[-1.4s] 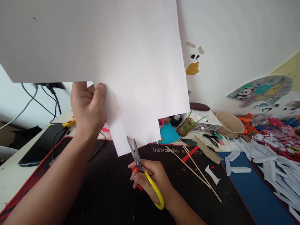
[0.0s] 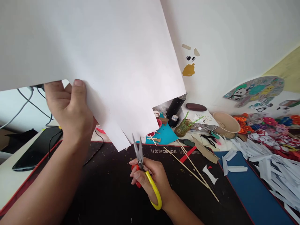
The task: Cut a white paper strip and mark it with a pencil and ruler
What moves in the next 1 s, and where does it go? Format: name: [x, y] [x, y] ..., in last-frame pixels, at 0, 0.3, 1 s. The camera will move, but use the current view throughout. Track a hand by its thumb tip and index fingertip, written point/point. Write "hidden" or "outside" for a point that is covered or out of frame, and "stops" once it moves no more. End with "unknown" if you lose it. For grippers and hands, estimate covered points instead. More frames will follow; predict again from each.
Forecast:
large white paper sheet: [103, 53] [100, 47] [51, 32]
scissors with red and yellow handles: [143, 170] [155, 158] [173, 148]
left hand: [86, 83]/[82, 80] [90, 81]/[81, 79] [95, 86]/[82, 111]
right hand: [131, 171]/[129, 166] [146, 158]/[141, 152] [162, 139]/[159, 142]

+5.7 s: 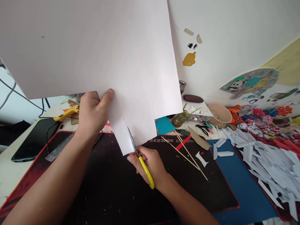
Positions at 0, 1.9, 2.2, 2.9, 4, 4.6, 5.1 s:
large white paper sheet: [101, 56] [107, 63] [105, 63] hidden hidden hidden [99, 59]
right hand: [127, 157]/[130, 161] [127, 156]/[134, 162] [127, 156]/[133, 162] [128, 155]/[133, 162] [120, 179]/[130, 164] [119, 178]/[130, 166] [126, 161]/[129, 164]

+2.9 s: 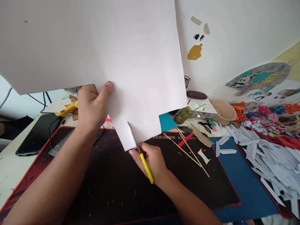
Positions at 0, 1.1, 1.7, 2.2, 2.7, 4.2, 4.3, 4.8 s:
large white paper sheet: hidden hidden hidden [100, 50] [108, 49] [111, 51] stops
right hand: [130, 151]/[135, 158] [122, 174]/[132, 160] [122, 173]/[132, 162] [128, 157]/[131, 160] [126, 158]/[132, 160] [128, 149]/[132, 156] stops

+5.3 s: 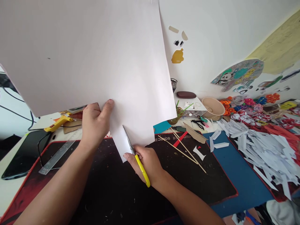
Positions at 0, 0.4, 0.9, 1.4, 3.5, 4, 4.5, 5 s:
right hand: [124, 154]/[135, 161] [125, 154]/[135, 160] [125, 153]/[136, 160] [125, 153]/[136, 160] [115, 174]/[131, 167] [121, 157]/[133, 162] [123, 153]/[134, 160] [123, 152]/[136, 159]

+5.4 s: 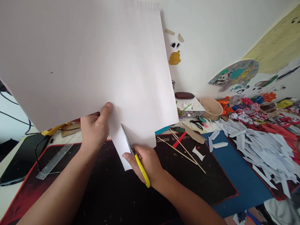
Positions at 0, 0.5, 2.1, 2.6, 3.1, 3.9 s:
large white paper sheet: [94, 69] [93, 70] [94, 72] [95, 72] [97, 73] [99, 74]
right hand: [123, 153]/[134, 161] [122, 153]/[135, 160] [124, 152]/[135, 160] [120, 159]/[138, 162] [120, 162]/[139, 163] [123, 151]/[137, 159]

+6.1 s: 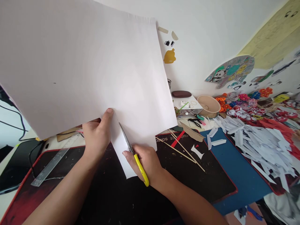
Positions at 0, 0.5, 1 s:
right hand: [123, 152]/[136, 160] [119, 155]/[136, 160] [114, 168]/[136, 162]

